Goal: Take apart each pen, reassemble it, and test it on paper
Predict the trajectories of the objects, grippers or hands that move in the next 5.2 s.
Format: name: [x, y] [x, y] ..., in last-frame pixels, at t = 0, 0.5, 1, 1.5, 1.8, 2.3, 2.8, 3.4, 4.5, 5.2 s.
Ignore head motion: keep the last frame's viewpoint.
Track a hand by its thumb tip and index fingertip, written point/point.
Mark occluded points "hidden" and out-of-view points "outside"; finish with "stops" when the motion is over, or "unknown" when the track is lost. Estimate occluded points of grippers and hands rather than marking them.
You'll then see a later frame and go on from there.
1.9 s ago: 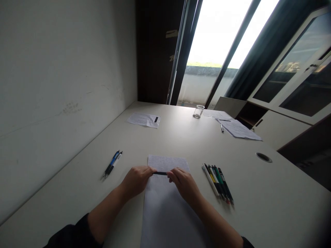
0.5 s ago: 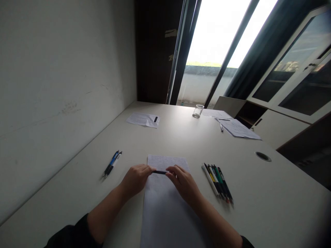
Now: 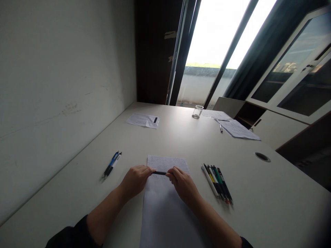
black pen: [160, 173] [160, 171] [154, 168] [153, 168] [146, 164] [145, 165] [144, 166] [144, 166] [152, 170] [184, 183]
left hand: [149, 173]/[156, 172] [153, 173]/[155, 170] [148, 165]/[145, 161] [147, 164]/[141, 157] [140, 158]/[134, 153] [139, 157]/[133, 152] [138, 157]/[133, 153] [139, 157]/[134, 150] [147, 164]/[143, 158] [146, 165]/[148, 163]
right hand: [168, 173]/[168, 177] [172, 170]/[171, 177] [167, 176]/[167, 179] [166, 177]/[166, 185] [164, 179]/[162, 179] [171, 172]/[166, 176] [171, 171]/[166, 176] [171, 171]/[165, 176] [160, 182]/[160, 180] [167, 177]/[168, 178]

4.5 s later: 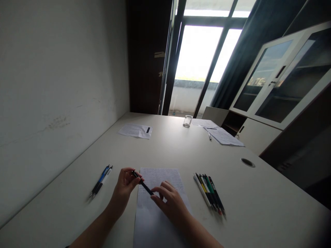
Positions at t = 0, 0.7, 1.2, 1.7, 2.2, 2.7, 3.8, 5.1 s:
black pen: [143, 184] [176, 196] [163, 185] [156, 187] [155, 187] [155, 187] [155, 188] [158, 191]
left hand: [138, 178]/[134, 172] [137, 179]/[139, 177] [140, 205]/[145, 185] [140, 205]/[144, 180] stops
right hand: [152, 197]/[152, 194] [159, 191]/[160, 191] [151, 182]/[149, 188] [144, 185]/[148, 192] [144, 186]/[149, 194] [144, 185]/[148, 194] [144, 186]/[148, 194] [147, 186]/[144, 195]

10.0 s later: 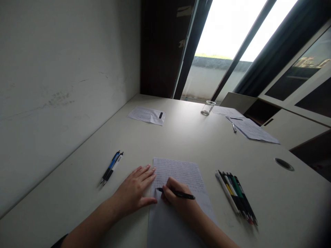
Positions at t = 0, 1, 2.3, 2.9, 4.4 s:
black pen: [176, 194] [177, 192] [177, 191] [191, 185] hidden
right hand: [165, 187]/[169, 195] [164, 187]/[168, 195] [164, 186]/[168, 194] [182, 176]/[181, 188] [252, 193]/[252, 179]

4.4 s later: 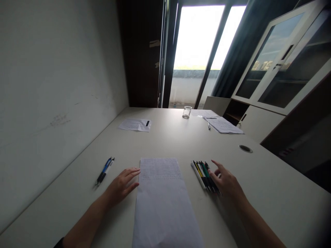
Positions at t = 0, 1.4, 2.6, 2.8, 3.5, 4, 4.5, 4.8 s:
blue pen: [103, 171] [123, 160] [140, 165] [139, 164] [139, 167] stops
left hand: [137, 183]/[142, 173] [124, 161]/[116, 147] [140, 165]/[131, 152] [140, 165]/[130, 153] stops
right hand: [211, 170]/[212, 161] [209, 173]/[205, 167] [155, 173]/[154, 174] [149, 175]/[149, 179] [154, 175]/[152, 177] [153, 176]/[153, 178] [152, 174]/[152, 175] [152, 174]/[152, 173]

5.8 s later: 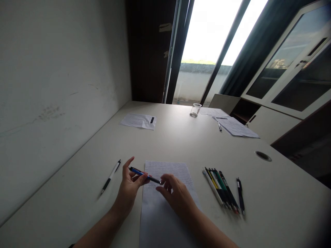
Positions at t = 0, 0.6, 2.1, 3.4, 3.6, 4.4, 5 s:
blue pen: [145, 175] [145, 175] [136, 171] [144, 174] [142, 175] [137, 173] [132, 171]
left hand: [145, 172]/[133, 158] [145, 173]/[133, 158] [136, 168]/[126, 157] [143, 174]/[134, 159] [146, 178]/[137, 161] [140, 173]/[133, 160] [136, 170]/[128, 159]
right hand: [159, 186]/[161, 181] [161, 184]/[159, 184] [161, 189]/[158, 189] [160, 185]/[159, 185] [160, 184]/[158, 185] [161, 184]/[159, 186] [169, 191]/[169, 196]

